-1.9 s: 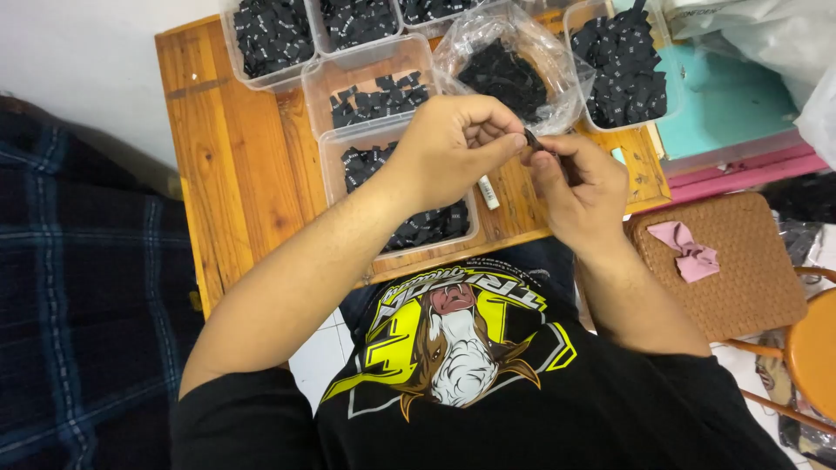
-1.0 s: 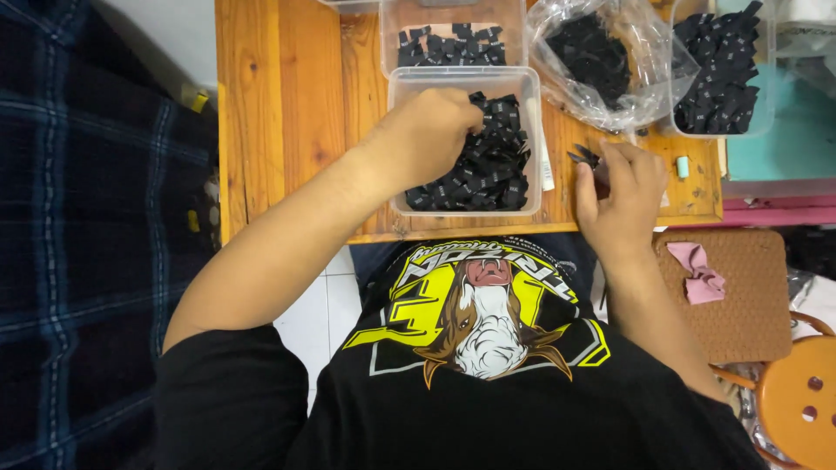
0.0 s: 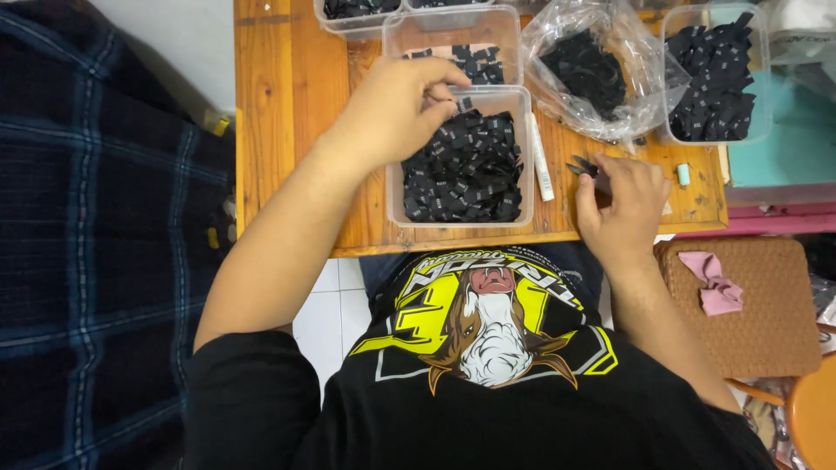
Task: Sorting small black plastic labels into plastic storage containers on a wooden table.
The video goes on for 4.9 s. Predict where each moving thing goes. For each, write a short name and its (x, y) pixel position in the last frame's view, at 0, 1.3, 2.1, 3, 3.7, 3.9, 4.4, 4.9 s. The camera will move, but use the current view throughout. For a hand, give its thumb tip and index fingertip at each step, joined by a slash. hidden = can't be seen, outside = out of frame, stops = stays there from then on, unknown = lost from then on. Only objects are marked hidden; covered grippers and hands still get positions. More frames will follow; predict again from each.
small thread snips: (590, 171) (589, 171) (587, 170) (589, 173) (559, 173) (548, 173) (518, 173) (518, 173)
small black label: hidden hidden hidden hidden hidden (487, 148) (475, 134) (476, 105)
left hand: (449, 105)/(467, 90) (465, 144)/(477, 142) (471, 102)/(478, 104) (454, 57)/(459, 35) (346, 31)/(355, 31) (360, 37)/(367, 36) (380, 48)/(384, 46) (414, 82)/(411, 76)
right hand: (585, 177)/(596, 158) (582, 176)/(592, 160) (583, 178)/(593, 158) (585, 179)/(593, 158) (483, 172)/(481, 146) (485, 151)/(495, 153) (480, 141)/(474, 135) (479, 110)/(480, 107)

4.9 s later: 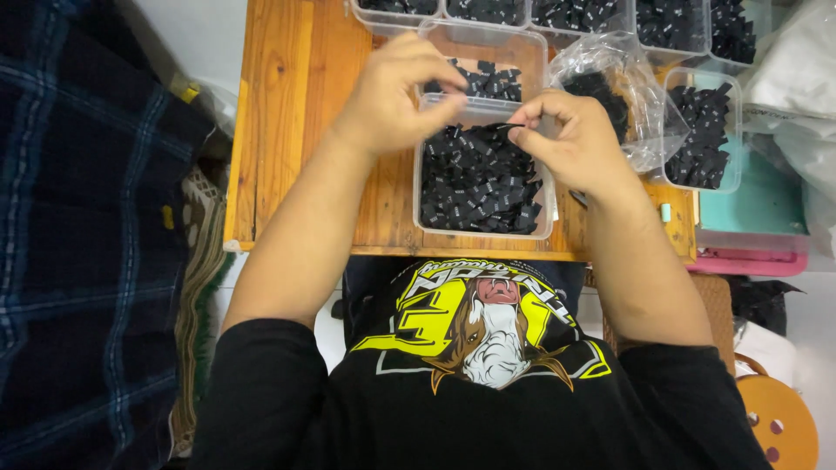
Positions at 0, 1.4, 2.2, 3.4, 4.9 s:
small black label: (509, 125) (511, 79) hidden hidden hidden
left hand: (465, 94)/(463, 88) (438, 58)/(443, 66) (420, 47)/(427, 51) (432, 65)/(438, 61) (435, 68)/(441, 63)
right hand: (512, 131)/(513, 129) (513, 85)/(513, 91) (485, 151)/(487, 144) (490, 132)/(485, 110) (490, 186)/(490, 177)

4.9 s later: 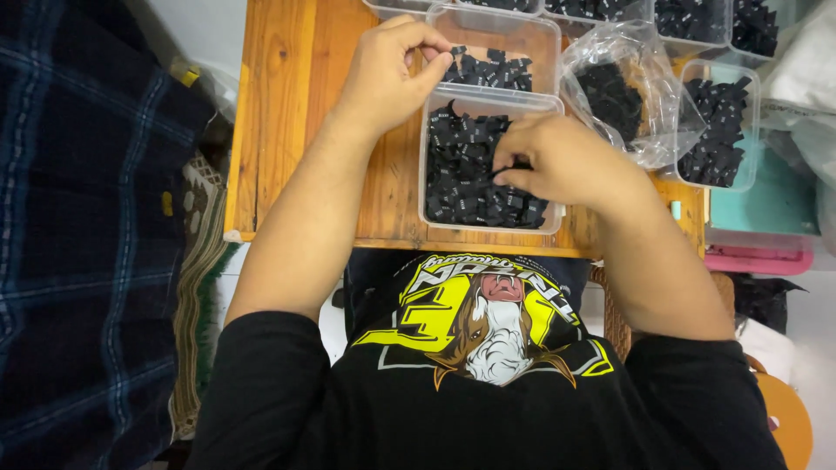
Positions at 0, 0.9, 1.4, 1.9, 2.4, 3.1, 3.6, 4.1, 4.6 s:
small black label: (500, 172) (502, 142) (522, 78) hidden hidden hidden hidden hidden hidden
small black label: hidden hidden hidden hidden hidden (508, 151) (512, 147) (504, 127) (504, 131)
left hand: (446, 57)/(452, 52) (449, 62)/(454, 56) (448, 64)/(454, 56) (461, 91)/(463, 74) (458, 87)/(463, 74) (460, 85)/(464, 74) (458, 85)/(463, 74) (501, 131)/(501, 128) (502, 128)/(499, 130)
right hand: (499, 181)/(499, 172) (505, 146)/(494, 139) (525, 83)/(521, 49) (514, 85)/(531, 69) (523, 159)/(495, 144) (512, 156)/(505, 151) (507, 156)/(514, 153) (501, 142)/(503, 135) (497, 145)/(503, 137)

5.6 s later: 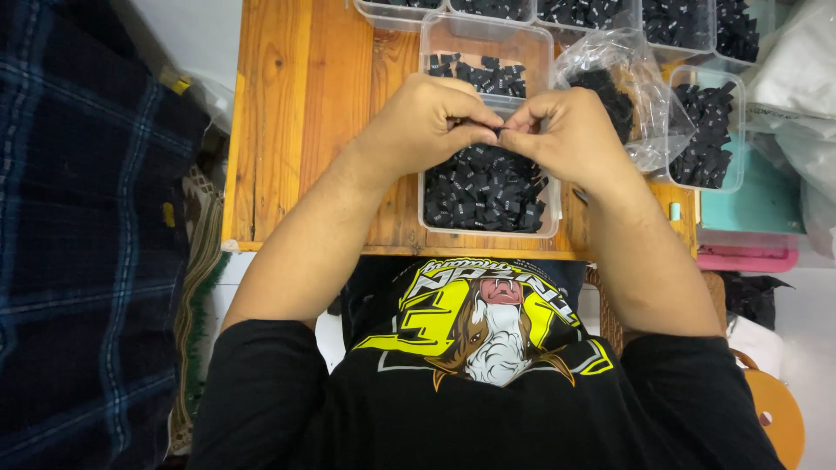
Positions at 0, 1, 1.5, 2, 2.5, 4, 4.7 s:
left hand: (499, 139)/(502, 126) (533, 143)/(547, 127) (530, 435)/(572, 447) (513, 141)/(509, 145) (468, 101)/(468, 101) (452, 82)/(458, 82) (444, 75)/(448, 75)
right hand: (500, 134)/(504, 140) (503, 102)/(516, 100) (500, 123)/(501, 92) (504, 219)/(516, 193) (505, 169)/(511, 167) (521, 74)/(523, 83) (499, 109)/(501, 91)

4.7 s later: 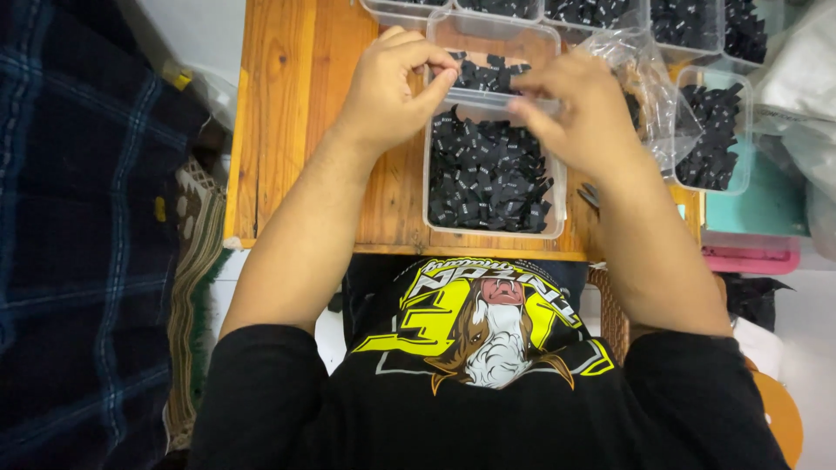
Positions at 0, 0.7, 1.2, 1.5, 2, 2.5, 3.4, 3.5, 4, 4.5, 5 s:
small black label: hidden (508, 178) (528, 154) (535, 111) (546, 93) hidden hidden hidden hidden hidden hidden
small black label: hidden hidden hidden hidden hidden hidden hidden (505, 157) (519, 130) (539, 63) hidden
right hand: (508, 106)/(511, 87) (511, 189)/(519, 178) (522, 164)/(528, 154) (529, 122)/(538, 115) (535, 98)/(546, 95) (520, 89)/(536, 40) (501, 172)/(501, 155) (508, 162)/(506, 157) (517, 133)/(517, 139) (542, 60)/(538, 72) (503, 186)/(496, 161)

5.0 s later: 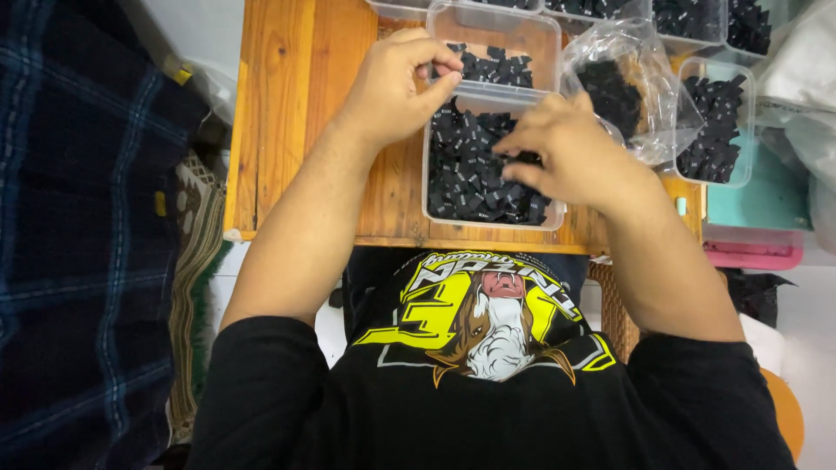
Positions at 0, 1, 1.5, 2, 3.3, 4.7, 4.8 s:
small black label: hidden (519, 135) (534, 66) hidden hidden hidden hidden
right hand: (503, 180)/(497, 155) (519, 145)/(504, 117) (535, 72)/(535, 33) (501, 185)/(493, 159) (512, 136)/(505, 88) (524, 71)/(530, 23) (518, 94)/(515, 58)

